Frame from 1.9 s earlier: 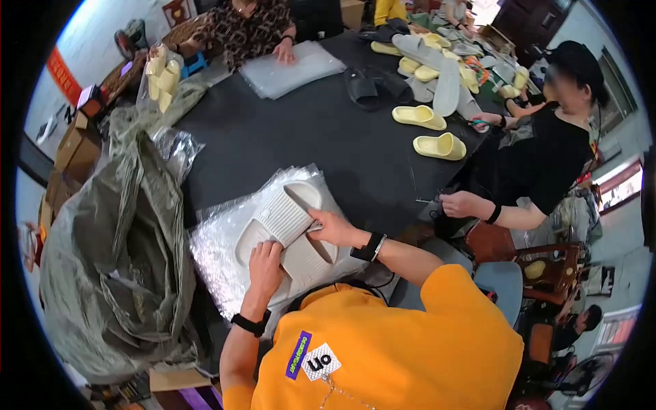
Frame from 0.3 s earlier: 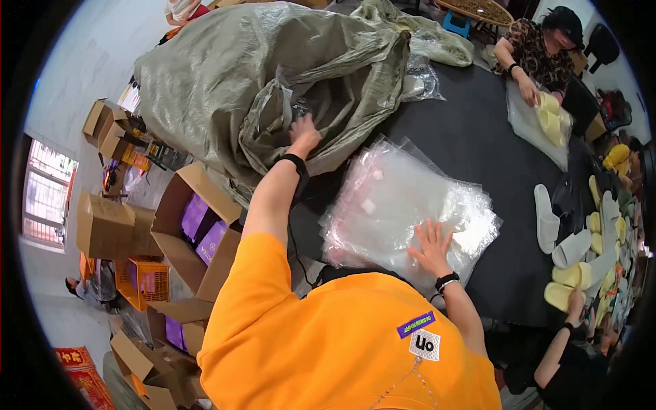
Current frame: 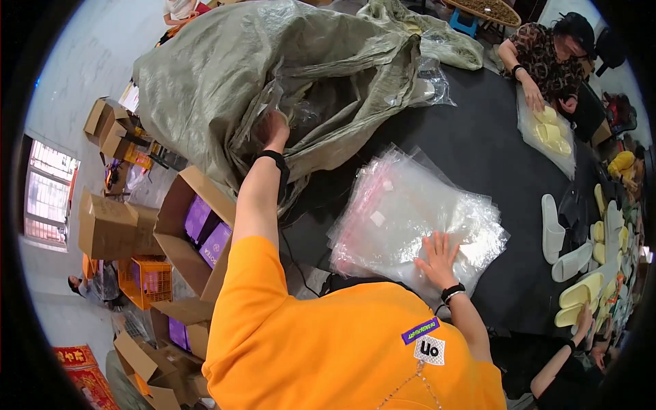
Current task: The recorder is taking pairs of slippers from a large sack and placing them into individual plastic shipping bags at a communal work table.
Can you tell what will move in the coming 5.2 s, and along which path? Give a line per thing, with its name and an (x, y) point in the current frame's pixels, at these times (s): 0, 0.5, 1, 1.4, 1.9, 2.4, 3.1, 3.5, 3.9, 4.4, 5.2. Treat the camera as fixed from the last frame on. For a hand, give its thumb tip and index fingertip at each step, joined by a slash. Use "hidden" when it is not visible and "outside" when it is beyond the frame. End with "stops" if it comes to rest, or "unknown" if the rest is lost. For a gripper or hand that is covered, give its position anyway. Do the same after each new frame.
pair of yellow slippers: hidden hidden (316, 120) (411, 150) (465, 218) (439, 258) (435, 253) (438, 254) (439, 254) (433, 252) (424, 246)
clear plastic bag: hidden (302, 118) (316, 114) (415, 139) (456, 202) (425, 249) (431, 249) (428, 248) (432, 250) (429, 248) (423, 247)
left hand: (281, 120)/(275, 108) (285, 125)/(283, 116) (299, 84)/(301, 85) (382, 87)/(391, 81) (404, 180)/(405, 187) (395, 212)/(397, 216) (424, 185)/(429, 170) (397, 215)/(402, 209) (414, 231)/(412, 214) (406, 256)/(425, 241) (429, 255)/(439, 242)

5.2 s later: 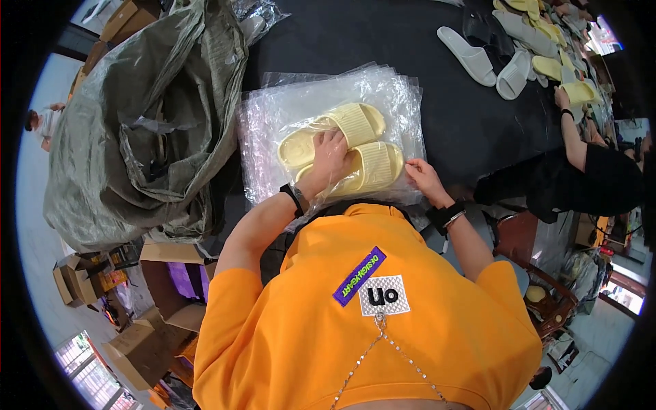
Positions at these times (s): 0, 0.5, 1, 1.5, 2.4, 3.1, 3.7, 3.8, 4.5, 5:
pair of yellow slippers: (342, 150) (323, 147) (261, 160) (291, 106) (335, 141) (262, 164) (335, 119) (316, 112) (331, 114) (316, 100)
left hand: (355, 153)/(354, 136) (331, 151)/(332, 135) (256, 162)/(255, 149) (282, 110)/(283, 94) (340, 143)/(340, 130) (259, 164)/(256, 151) (338, 122)/(337, 108) (318, 115)/(315, 101) (334, 117)/(331, 104) (320, 101)/(314, 93)
right hand: (407, 166)/(405, 166) (416, 160)/(417, 156) (428, 148)/(429, 146) (406, 157)/(409, 141) (400, 161)/(397, 153) (406, 162)/(405, 146) (400, 182)/(397, 169) (399, 182)/(396, 169) (366, 183)/(366, 150) (364, 186)/(365, 148)

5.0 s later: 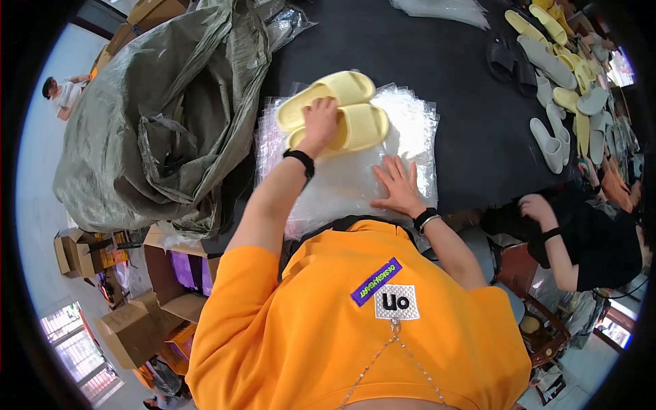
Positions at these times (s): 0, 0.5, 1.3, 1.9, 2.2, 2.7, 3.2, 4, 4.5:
pair of yellow slippers: (333, 114) (335, 151) (339, 166) (441, 110) (519, 84) stops
left hand: (337, 115)/(332, 106) (337, 154)/(332, 140) (333, 177)/(338, 160) (324, 177)/(324, 159) (324, 181)/(324, 163) (331, 177)/(332, 155) (333, 176)/(333, 157) (344, 128)/(344, 97) (331, 124)/(324, 102)
right hand: (371, 204)/(377, 167) (375, 193)/(380, 156) (378, 178)/(377, 155) (488, 134)/(488, 120) (515, 109)/(536, 106) (368, 207)/(372, 201) (398, 145)/(391, 126) (403, 119)/(407, 97) (378, 112)/(380, 98)

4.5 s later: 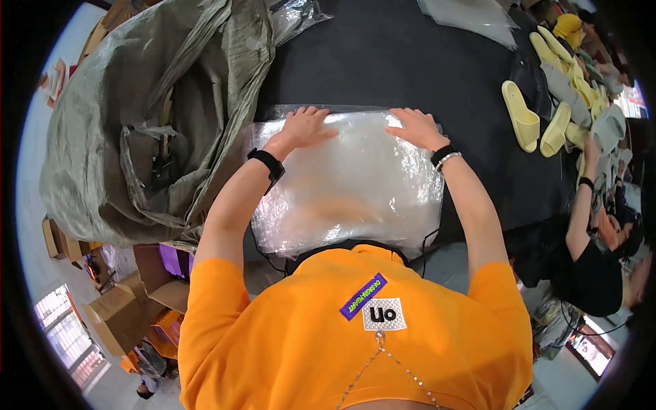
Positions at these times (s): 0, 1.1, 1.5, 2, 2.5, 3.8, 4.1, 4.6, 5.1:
stack of clear plastic bags: (347, 179) (364, 171) (355, 165) (359, 166) (346, 172) stops
left hand: (338, 139)/(332, 111) (287, 138)/(260, 112) (278, 158)/(266, 145) (285, 160)/(268, 149) (282, 178)/(253, 155) (354, 188)/(349, 159) (354, 188)/(348, 159) (333, 160)/(330, 134) (226, 99)/(221, 94)
right hand: (391, 132)/(394, 114) (405, 156)/(423, 122) (398, 155)/(430, 133) (401, 157)/(436, 132) (359, 198)/(364, 157) (388, 146)/(395, 121) (365, 212)/(363, 185) (364, 232)/(362, 202) (347, 202)/(342, 181)

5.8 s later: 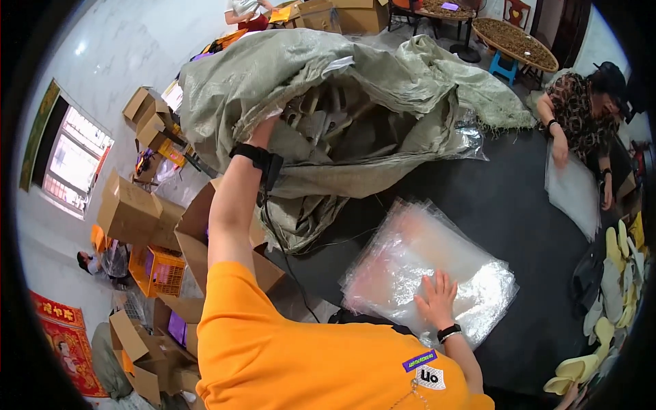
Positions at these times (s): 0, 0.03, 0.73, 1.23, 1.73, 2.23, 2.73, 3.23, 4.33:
large green woven sack: (313, 118) (314, 117) (315, 122) (318, 121) (313, 121) (313, 132) (300, 141) (303, 127) (288, 140)
left hand: (267, 110)/(261, 105) (270, 111)/(263, 105) (314, 164)/(301, 155) (320, 159)/(313, 150) (306, 164)/(302, 161) (326, 216)/(320, 217) (316, 178)/(307, 163) (335, 190)/(338, 180) (336, 201)/(350, 180)

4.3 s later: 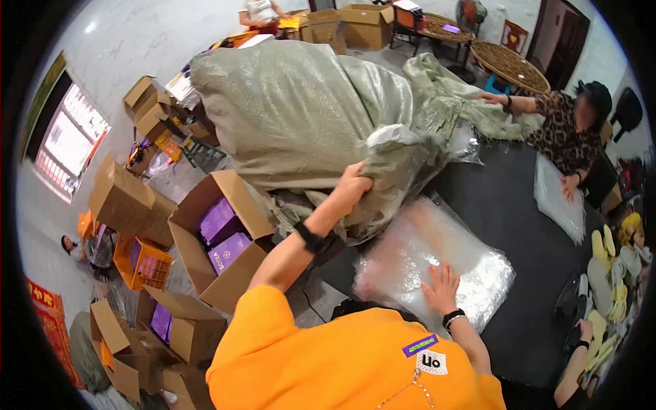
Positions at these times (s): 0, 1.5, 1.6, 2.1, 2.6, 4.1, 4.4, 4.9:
pair of light gray slippers: hidden (395, 188) (396, 188) (408, 183) (449, 278) (444, 273) (448, 276) (443, 272)
clear plastic bag: hidden (400, 180) (400, 180) (403, 178) (447, 273) stops
left hand: (362, 181)/(375, 164) (388, 223)/(394, 191) (386, 221)/(392, 190) (403, 177)/(397, 155) (453, 255)/(465, 234) (435, 225)/(435, 193) (429, 267)/(432, 268) (435, 283)/(454, 274)
right hand: (425, 287)/(435, 269) (432, 288)/(441, 271) (432, 295)/(439, 280) (415, 312)/(425, 293) (459, 305)/(455, 297) (479, 300)/(485, 296) (483, 296)/(484, 293) (476, 293)/(476, 289)

